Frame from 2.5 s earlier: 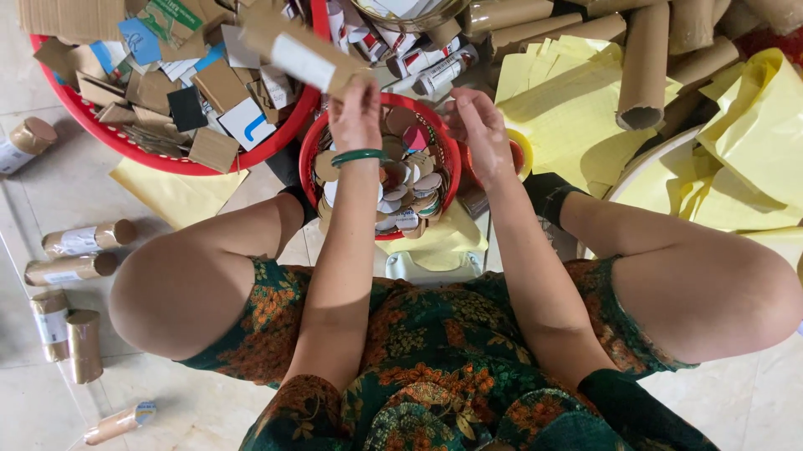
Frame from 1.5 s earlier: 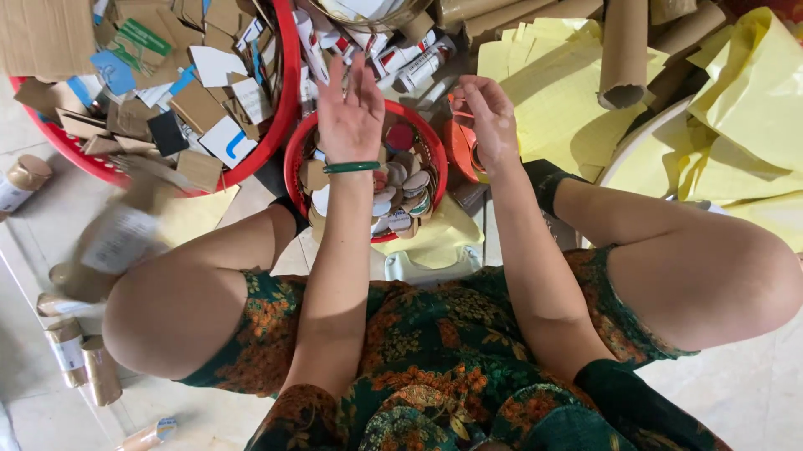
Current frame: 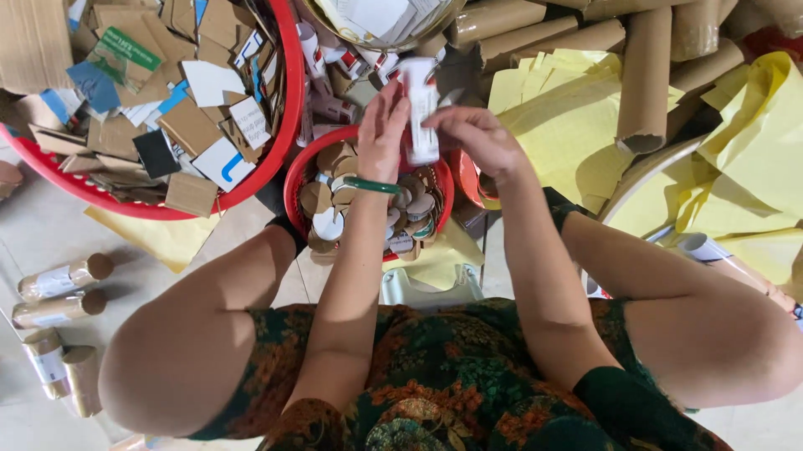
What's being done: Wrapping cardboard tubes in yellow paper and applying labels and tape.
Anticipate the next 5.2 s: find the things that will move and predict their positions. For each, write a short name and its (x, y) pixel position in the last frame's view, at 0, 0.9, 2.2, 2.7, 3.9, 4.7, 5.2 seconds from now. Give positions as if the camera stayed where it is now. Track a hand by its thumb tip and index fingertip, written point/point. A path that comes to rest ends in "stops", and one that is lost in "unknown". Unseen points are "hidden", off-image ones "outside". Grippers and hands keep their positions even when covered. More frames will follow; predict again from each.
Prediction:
white and red printed roll: (420, 110) (378, 135) (398, 132) (397, 133) (370, 107) (325, 97) (335, 97)
left hand: (400, 105)/(397, 84) (367, 107)/(377, 98) (405, 132)/(409, 117) (402, 135)/(404, 120) (346, 98)/(375, 84) (322, 92)/(321, 71) (333, 91)/(329, 69)
right hand: (452, 115)/(435, 113) (416, 172)/(421, 161) (403, 112)/(407, 62) (401, 123)/(406, 93) (511, 46)/outside (409, 151)/(431, 139) (414, 142)/(431, 130)

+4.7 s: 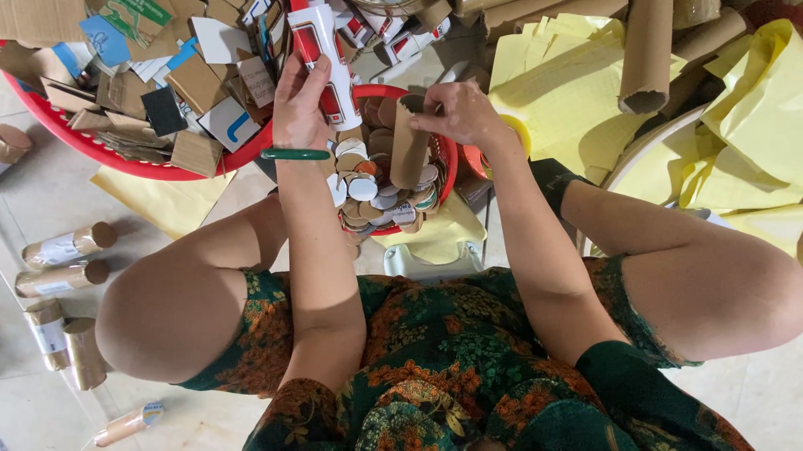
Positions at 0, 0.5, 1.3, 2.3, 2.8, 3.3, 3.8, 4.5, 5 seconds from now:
white and red printed roll: (325, 68) (336, 68) (385, 82) (429, 58) (465, 72) (477, 71) (496, 45) (532, 44) hidden
yellow paper sheet: (565, 100) (565, 100) (566, 91) (489, 60) (479, 16) (523, 38) (537, 33) (617, 54) (644, 45)
left hand: (322, 62)/(321, 41) (333, 62)/(328, 40) (389, 76)/(383, 55) (427, 63)/(420, 39) (466, 71)/(460, 46) (481, 84)/(461, 44) (482, 90)/(474, 54) (500, 90)/(482, 75) (510, 103)/(505, 61)
right hand: (412, 126)/(435, 113) (417, 116)/(435, 103) (499, 54)/(492, 32) (539, 57)/(531, 58) (519, 45)/(485, 38) (533, 58)/(508, 48) (504, 74)/(502, 41) (509, 82)/(515, 54) (542, 79)/(537, 42)

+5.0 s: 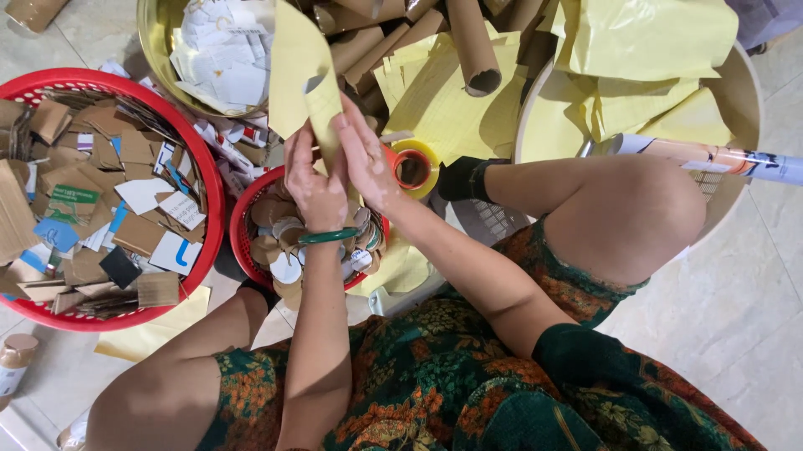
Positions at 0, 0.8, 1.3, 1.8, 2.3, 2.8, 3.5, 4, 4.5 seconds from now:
yellow paper sheet: (309, 90) (346, 106) (318, 123) (302, 125) (323, 145) (321, 183) (289, 185) (334, 126) (363, 97)
left hand: (338, 145)/(310, 118) (320, 143)/(306, 119) (317, 167)/(318, 134) (324, 153)/(309, 133) (335, 172)/(307, 149) (340, 172)/(313, 156) (249, 161)/(279, 142) (271, 145)/(312, 129) (342, 189)/(299, 164)
right hand: (340, 119)/(332, 90) (344, 123)/(348, 95) (312, 151)/(319, 110) (331, 136)/(314, 114) (345, 139)/(330, 134) (347, 183)/(335, 167) (304, 181)/(276, 156) (317, 156)/(323, 128) (350, 110)/(357, 101)

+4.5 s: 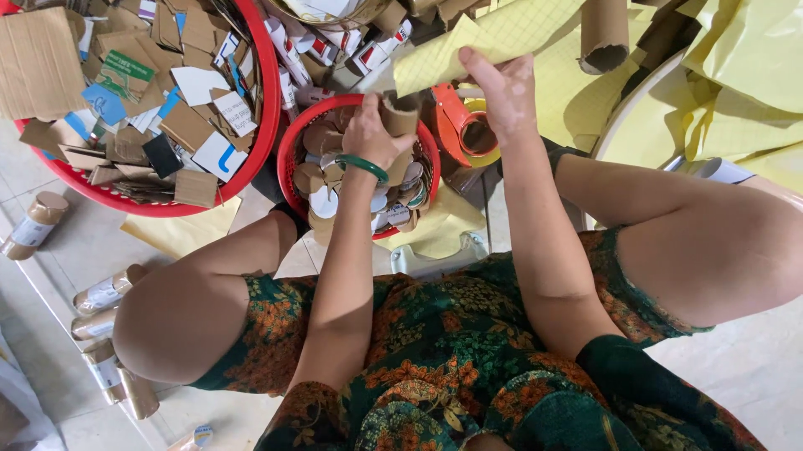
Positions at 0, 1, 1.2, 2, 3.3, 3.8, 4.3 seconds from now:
plain brown cardboard tube: (398, 132) (415, 93) (417, 96) (403, 95) stops
yellow paper sheet: (483, 40) (416, 85) (420, 88) (403, 92) (407, 82) stops
left hand: (412, 137)/(376, 98) (413, 113)/(400, 68) (419, 117)/(404, 78) (396, 98)/(401, 76) (388, 149)/(374, 131) (373, 143)/(366, 142) (389, 159)/(369, 128)
right hand: (465, 51)/(470, 43) (411, 107)/(410, 73) (416, 115)/(422, 60) (429, 87)/(431, 76) (439, 91)/(448, 91) (446, 161)/(468, 122) (444, 179)/(471, 123)

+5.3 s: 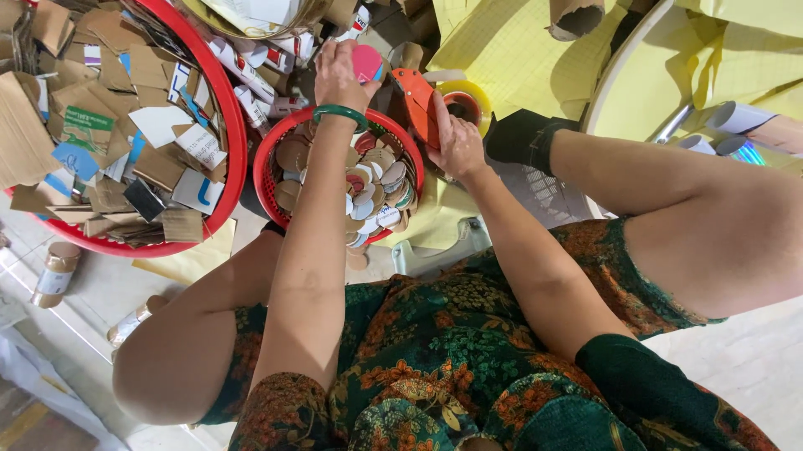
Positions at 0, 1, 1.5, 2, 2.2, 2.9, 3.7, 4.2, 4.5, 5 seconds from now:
orange tape dispenser with yellow roll: (434, 109) (361, 88) (424, 103) (403, 102) (396, 102) (416, 79) (416, 98) (398, 101) (393, 99) (421, 78)
pink and blue cardboard disc: (366, 64) (356, 70) (350, 74) (350, 74) (358, 68) (358, 70) (358, 70) (375, 66) (381, 59) hidden
left hand: (375, 85)/(353, 43) (330, 44)/(342, 41) (317, 65)/(323, 70) (354, 62)/(340, 60) (389, 84)/(358, 60) (340, 74)/(352, 21) (318, 54)/(321, 60) (363, 42)/(364, 39) (392, 64)/(377, 38) (384, 60)/(373, 37)
right hand: (430, 150)/(441, 89) (406, 103)/(405, 55) (448, 117)/(456, 75) (421, 119)/(433, 79) (415, 116)/(429, 78) (438, 96)/(461, 53) (447, 110)/(454, 62) (416, 112)/(429, 76) (407, 119)/(422, 82) (398, 129)/(403, 70)

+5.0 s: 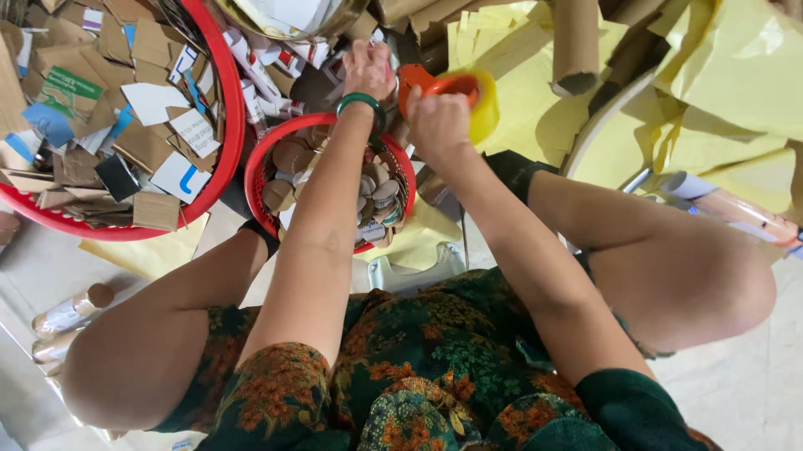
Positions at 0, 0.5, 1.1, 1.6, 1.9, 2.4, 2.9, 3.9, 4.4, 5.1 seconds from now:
plain brown cardboard tube: (380, 78) (393, 54) (414, 74) (391, 82) (395, 83) (390, 78) stops
yellow paper sheet: hidden hidden (421, 87) (391, 79) (395, 82) (389, 75) stops
orange tape dispenser with yellow roll: (449, 98) (489, 42) (505, 34) (500, 41) (495, 44) (484, 60) (475, 66) (459, 56) stops
left hand: (390, 70)/(384, 46) outside (385, 46)/(411, 50) (368, 74)/(390, 65) (357, 83)/(396, 68) (343, 67)/(360, 89) (355, 159)/(346, 154) (354, 151)/(345, 131) (359, 161)/(349, 131) (341, 147)/(340, 148)
right hand: (405, 141)/(418, 85) (495, 48)/(506, 29) (509, 29)/(529, 6) (505, 31)/(520, 9) (497, 36)/(516, 12) (487, 29)/(495, 23) (472, 39)/(482, 25) (452, 55)/(472, 27) stops

